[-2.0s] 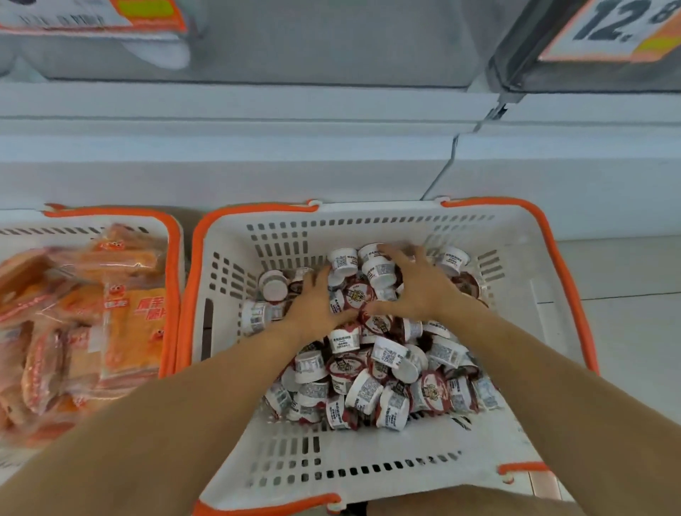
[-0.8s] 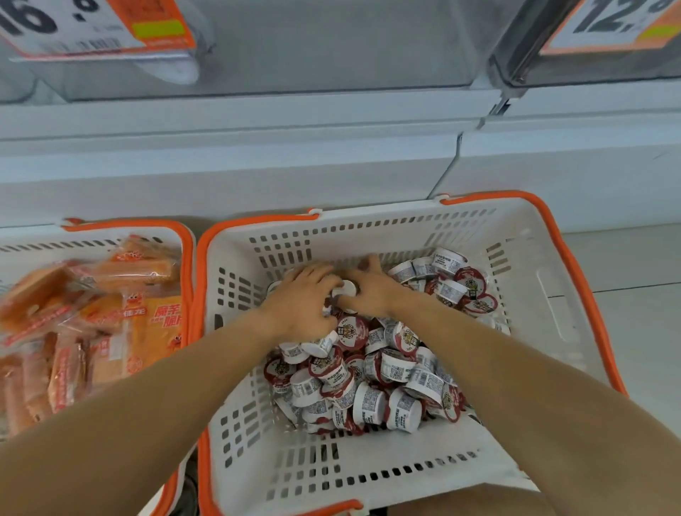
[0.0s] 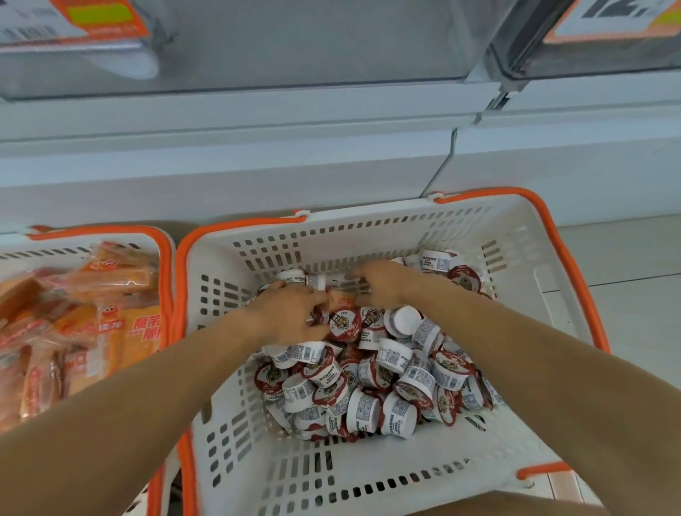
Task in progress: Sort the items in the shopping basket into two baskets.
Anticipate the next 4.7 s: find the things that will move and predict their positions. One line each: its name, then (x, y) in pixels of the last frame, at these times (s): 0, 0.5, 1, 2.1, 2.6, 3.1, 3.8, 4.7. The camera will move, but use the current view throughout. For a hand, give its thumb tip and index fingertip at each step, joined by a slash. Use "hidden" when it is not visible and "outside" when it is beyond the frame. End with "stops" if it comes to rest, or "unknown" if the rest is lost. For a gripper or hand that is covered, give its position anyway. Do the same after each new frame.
orange snack packet: (340, 301) (339, 304) (337, 283) (311, 377) (317, 373) (308, 375) (298, 383) (307, 380)
left hand: (327, 324)/(324, 308) (328, 313)/(316, 302) (326, 266)/(324, 272) (307, 329)/(308, 354) (312, 325)/(317, 350) (305, 326)/(309, 350) (290, 333)/(294, 357) (301, 329)/(301, 355)
right hand: (354, 303)/(354, 286) (342, 312)/(342, 295) (396, 333)/(393, 262) (366, 333)/(377, 265) (400, 331)/(397, 294) (376, 335)/(378, 305) (365, 331)/(389, 293) (376, 332)/(382, 300)

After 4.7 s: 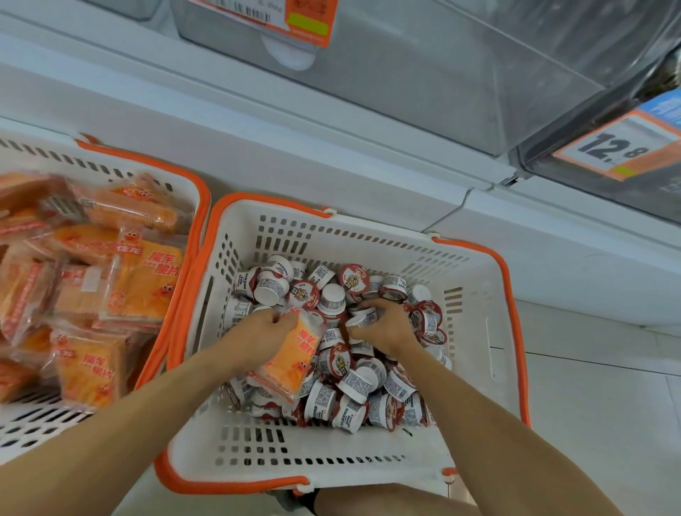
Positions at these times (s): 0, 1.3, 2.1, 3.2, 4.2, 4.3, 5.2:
orange snack packet: (289, 354) (293, 334) (261, 321) (265, 325) (271, 313) (268, 303) outside
orange snack packet: hidden (352, 320) (271, 350) (272, 355) (278, 340) (280, 326) (94, 228)
orange snack packet: hidden hidden hidden hidden (340, 351) (343, 329) (11, 374)
left hand: (297, 308)/(287, 332) (295, 295)/(289, 309) (296, 336)/(274, 321) (299, 340)/(280, 327) (309, 335)/(280, 309) (311, 327)/(283, 299) (276, 311)/(270, 294)
right hand: (349, 334)/(359, 310) (363, 331)/(370, 317) (323, 349)/(326, 329) (340, 346)/(342, 336) (333, 348)/(348, 339) (343, 319)/(359, 317) (385, 304)/(392, 289)

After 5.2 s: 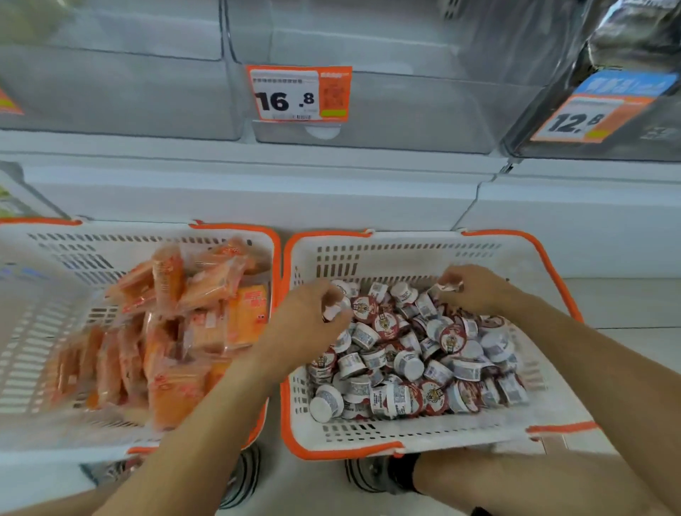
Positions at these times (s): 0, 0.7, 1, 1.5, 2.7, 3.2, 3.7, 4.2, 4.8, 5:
left hand: (351, 306)/(343, 297) (442, 338)/(430, 304) (420, 360)/(423, 335) (433, 396)/(417, 350) (380, 358)/(388, 323) (374, 383)/(371, 323) (371, 387)/(371, 323) (370, 389)/(366, 320) (401, 398)/(388, 344) (385, 399)/(362, 326)
right hand: (436, 296)/(440, 283) (442, 360)/(434, 333) (460, 361)/(476, 298) (444, 348)/(448, 305) (446, 314)/(449, 299) (461, 359)/(442, 328) (429, 379)/(408, 330) (476, 387)/(448, 357) (387, 366)/(347, 310) (386, 369)/(363, 334)

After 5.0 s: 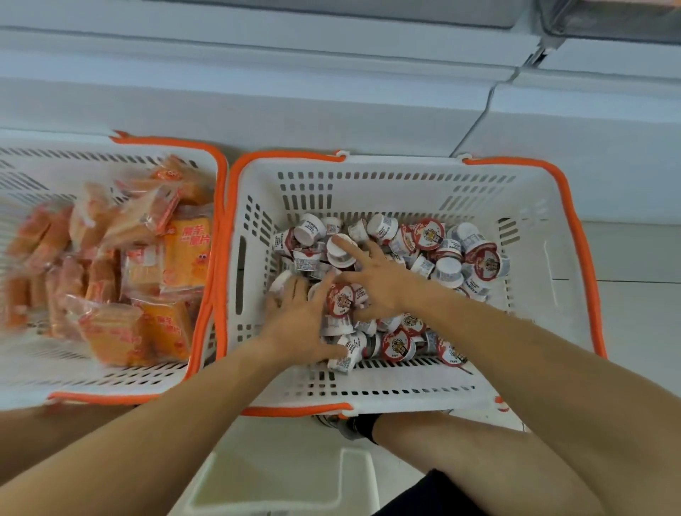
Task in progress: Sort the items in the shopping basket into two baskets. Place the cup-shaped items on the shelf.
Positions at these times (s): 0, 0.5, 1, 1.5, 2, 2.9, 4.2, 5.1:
small white cup with red lid: hidden hidden hidden hidden hidden (391, 300) outside outside
small white cup with red lid: hidden hidden hidden (381, 326) (372, 356) (407, 344) outside outside
small white cup with red lid: hidden (326, 293) (328, 291) (331, 301) (331, 324) (328, 294) outside outside
left hand: (347, 348)/(329, 269) (291, 332)/(294, 314) (356, 305)/(338, 315) (345, 288)/(345, 292) (337, 347)/(328, 310) (350, 293)/(342, 306) outside outside
right hand: (354, 316)/(333, 277) (383, 320)/(370, 283) (376, 335)/(384, 294) (372, 325)/(386, 320) (365, 370)/(362, 340) (375, 300)/(368, 313) outside outside

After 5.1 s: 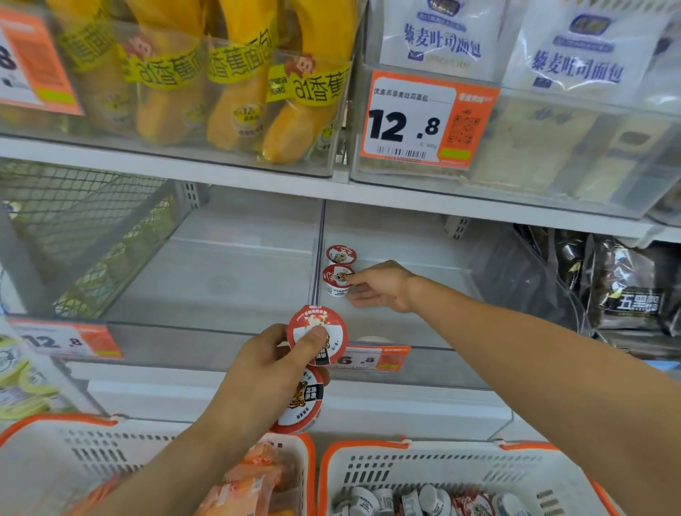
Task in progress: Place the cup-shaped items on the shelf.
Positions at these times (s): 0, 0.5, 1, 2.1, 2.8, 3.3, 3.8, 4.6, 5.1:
small white cup with red lid: (317, 335) (377, 289) (375, 315) (349, 298) hidden hidden (336, 301) stops
small white cup with red lid: (298, 399) (373, 340) (350, 332) hidden hidden hidden (352, 328) stops
small white cup with red lid: hidden hidden hidden hidden (368, 320) (366, 260) stops
left hand: (313, 321)/(312, 329) (388, 262)/(392, 290) (388, 315)/(360, 325) (383, 332)/(359, 326) (370, 330)/(358, 326) (358, 335)/(352, 315) (464, 341)/(466, 352) outside outside
right hand: (341, 280)/(347, 280) (384, 282)/(369, 277) (378, 313)/(383, 322) (375, 343)/(373, 348) (374, 320)/(373, 315) (362, 270)/(370, 270) (495, 347)/(495, 347) outside outside

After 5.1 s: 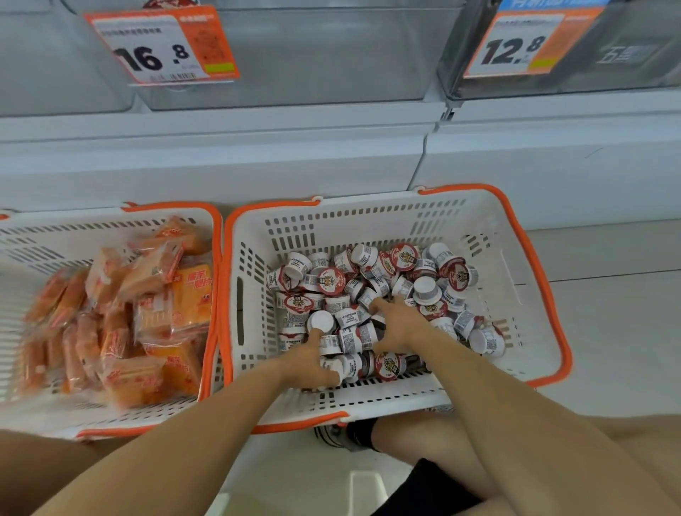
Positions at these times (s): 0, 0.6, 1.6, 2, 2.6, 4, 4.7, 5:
small white cup with red lid: hidden (373, 316) (336, 233) (305, 71) outside outside outside outside
small white cup with red lid: hidden (324, 364) (310, 249) (236, 127) outside outside outside outside
small white cup with red lid: hidden hidden (303, 277) (216, 174) (114, 21) outside outside (201, 10)
left hand: (339, 376)/(321, 329) (334, 364)/(325, 332) (333, 225)/(332, 238) (258, 102)/(251, 147) outside outside (216, 29)/outside (209, 28)/outside
right hand: (374, 349)/(373, 311) (367, 344)/(363, 314) (331, 199)/(329, 208) (311, 84)/(281, 34) outside outside (238, 48)/(234, 34) (215, 49)/(239, 49)

